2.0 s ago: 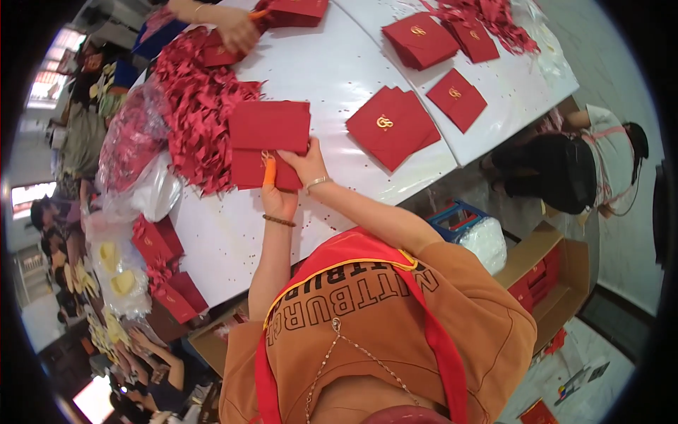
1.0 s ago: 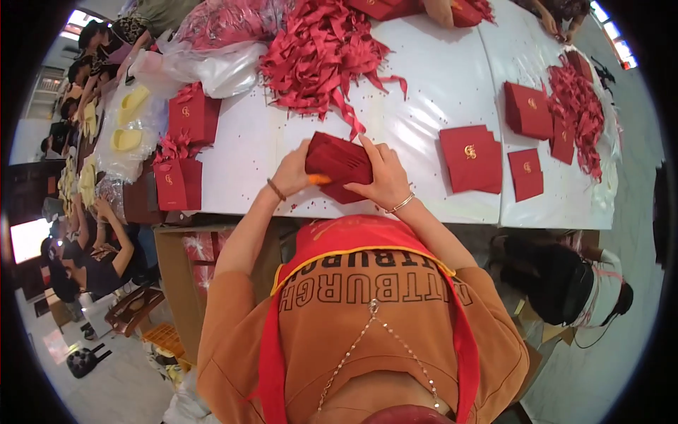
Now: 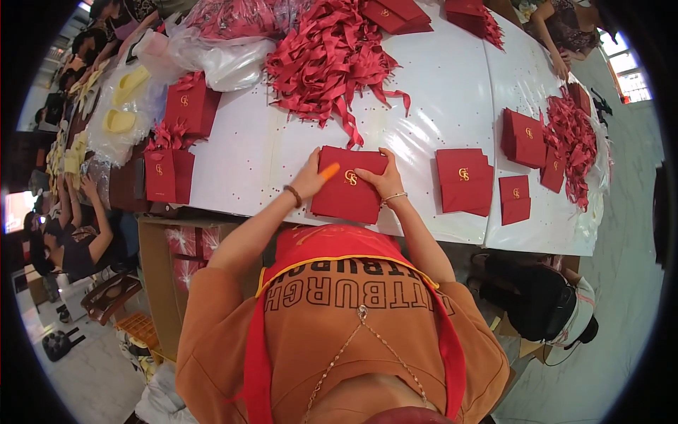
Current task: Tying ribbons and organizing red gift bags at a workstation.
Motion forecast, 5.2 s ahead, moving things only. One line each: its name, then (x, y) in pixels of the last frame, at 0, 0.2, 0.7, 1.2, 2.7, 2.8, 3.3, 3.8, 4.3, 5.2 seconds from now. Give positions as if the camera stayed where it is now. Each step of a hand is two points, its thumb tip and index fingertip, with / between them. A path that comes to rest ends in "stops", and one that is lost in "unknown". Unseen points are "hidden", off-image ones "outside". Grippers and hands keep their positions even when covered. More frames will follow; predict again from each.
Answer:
red gift bag with gold logo: (350, 185) (347, 189) (347, 189) (347, 189) (345, 194) stops
red satin ribbon: hidden hidden hidden (298, 121) (262, 170) (266, 174) (270, 176) (275, 176) (275, 175) (273, 170)
left hand: (333, 170)/(320, 147) (329, 117)/(321, 102) (333, 52)/(327, 48) (291, 130)/(291, 114) (308, 177)/(308, 171) (322, 179)/(321, 173) (326, 171)/(327, 167) (329, 172)/(330, 165) (329, 171)/(328, 157) (322, 166)/(320, 158)
right hand: (358, 171)/(380, 150) (354, 176)/(376, 153) (353, 176)/(374, 152) (354, 175)/(374, 152) (340, 180)/(343, 159) (339, 177)/(343, 161) (337, 176)/(336, 164) (338, 176)/(335, 166) (338, 177)/(334, 165) (338, 178)/(342, 169)

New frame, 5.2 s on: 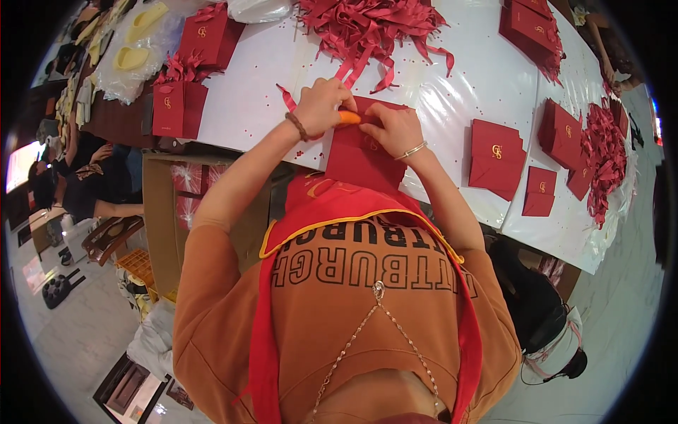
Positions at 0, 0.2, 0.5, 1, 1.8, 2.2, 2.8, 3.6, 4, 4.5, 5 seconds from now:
red satin ribbon: (293, 108) (315, 126) (314, 128) (316, 120) (351, 113) (341, 114) (323, 116) (325, 114) (323, 116) stops
left hand: (349, 111)/(348, 103) (349, 109)/(344, 107) (352, 115)/(349, 117) (294, 66)/(285, 70) (355, 112)/(359, 109) (366, 109)/(370, 104) (377, 118)/(374, 116) stops
right hand: (364, 127)/(370, 117) (359, 129)/(364, 119) (360, 127)/(363, 119) (361, 122)/(365, 115) (370, 128)/(375, 113) (388, 134)/(396, 121) (387, 128)/(389, 117) (386, 129)/(385, 118) stops

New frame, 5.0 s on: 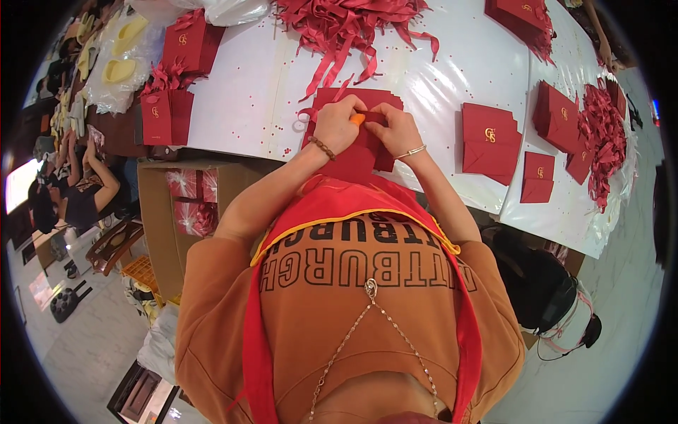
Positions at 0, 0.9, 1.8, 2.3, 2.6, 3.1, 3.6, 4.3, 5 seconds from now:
red gift bag with gold logo: (341, 142) (340, 142) (340, 143) (329, 149) (331, 144) (327, 145) (321, 144) (356, 136) (359, 137)
red satin ribbon: (303, 113) (300, 111) (304, 128) (315, 141) (314, 133) (311, 139) (328, 59) (340, 72) (350, 88)
left hand: (360, 115)/(360, 108) (352, 112)/(353, 109) (355, 115)/(351, 105) (346, 114)/(341, 118) (352, 108)/(348, 110) (348, 84)/(346, 90) (330, 42)/(337, 46) (343, 92)/(349, 90) (287, 94)/(284, 90)
right hand: (369, 125)/(372, 113) (367, 120)/(369, 105) (364, 124)/(362, 109) (356, 126)/(360, 113) (361, 124)/(363, 110) (355, 124)/(357, 113) (347, 131)/(350, 109) (390, 104)/(389, 91) (380, 139)/(372, 117)

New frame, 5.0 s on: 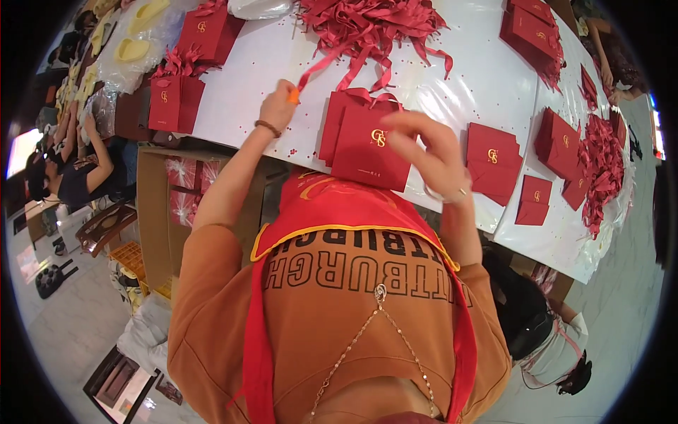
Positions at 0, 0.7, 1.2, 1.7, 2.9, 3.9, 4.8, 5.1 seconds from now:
red gift bag with gold logo: (373, 145) (373, 145) (376, 146) (373, 145) (354, 149) (351, 154) stops
red satin ribbon: (366, 95) (366, 95) (365, 94) (361, 91) (344, 97) (363, 94) (344, 97) (343, 95)
red satin ribbon: (317, 66) (285, 105) (316, 118) (314, 118) (279, 120) (279, 125) (290, 138) (289, 132)
left hand: (299, 95)/(296, 90) (278, 71)/(288, 57) (322, 90)/(322, 80) (327, 93)/(329, 89) (338, 118)/(337, 112) (335, 122)/(333, 107) (332, 119)/(333, 123) (304, 76)/(303, 81)
right hand: (394, 149)/(387, 126) outside (385, 109)/(380, 105) (375, 120)/(380, 109) (351, 124)/(347, 111) (346, 126)/(339, 114) stops

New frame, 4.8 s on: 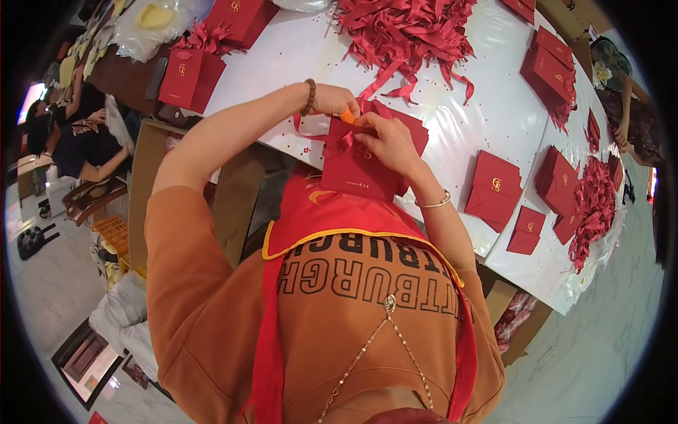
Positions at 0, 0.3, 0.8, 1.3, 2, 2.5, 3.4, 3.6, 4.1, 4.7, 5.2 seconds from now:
red satin ribbon: (371, 105) (367, 103) (367, 106) (386, 115) (373, 108) (375, 112) (373, 108) (372, 112) (374, 106) (364, 105) (365, 108)
red satin ribbon: (307, 135) (307, 129) (320, 127) (353, 133) (334, 136) (318, 138) (319, 133) (319, 134) (326, 129) (315, 131) (316, 128)
left hand: (352, 124)/(353, 129) (331, 76)/(328, 81) (313, 89)/(313, 89) (365, 121)/(363, 117) (365, 127)/(367, 124) (365, 131)/(373, 124) (368, 139)/(370, 131) (368, 141)/(371, 133) (374, 133)/(374, 128) (359, 129)/(360, 126) (361, 130)/(367, 118)
right hand: (360, 133)/(361, 125) (362, 134)/(363, 122) (362, 135)/(362, 122) (388, 149)/(395, 134) (374, 143)/(376, 129) (382, 146)/(388, 139) (381, 144)/(380, 133) (381, 144)/(379, 132) (381, 136)/(383, 127) (370, 135)/(370, 126) (374, 138)/(374, 126)

